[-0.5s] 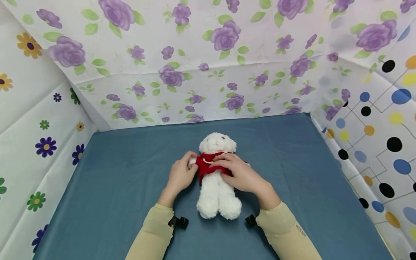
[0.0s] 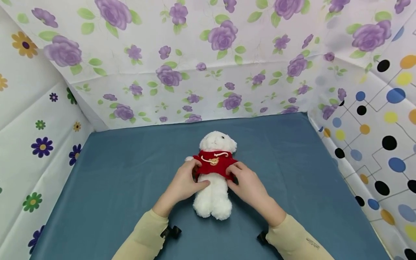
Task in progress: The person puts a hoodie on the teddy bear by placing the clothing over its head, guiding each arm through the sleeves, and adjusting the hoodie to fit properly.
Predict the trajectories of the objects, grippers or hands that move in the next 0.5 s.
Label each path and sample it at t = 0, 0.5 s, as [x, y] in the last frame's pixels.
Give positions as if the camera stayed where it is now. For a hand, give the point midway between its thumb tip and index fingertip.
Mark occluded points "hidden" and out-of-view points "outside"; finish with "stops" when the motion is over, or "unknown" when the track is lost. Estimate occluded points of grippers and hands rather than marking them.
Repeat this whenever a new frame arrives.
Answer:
right hand: [224, 177] [233, 170]

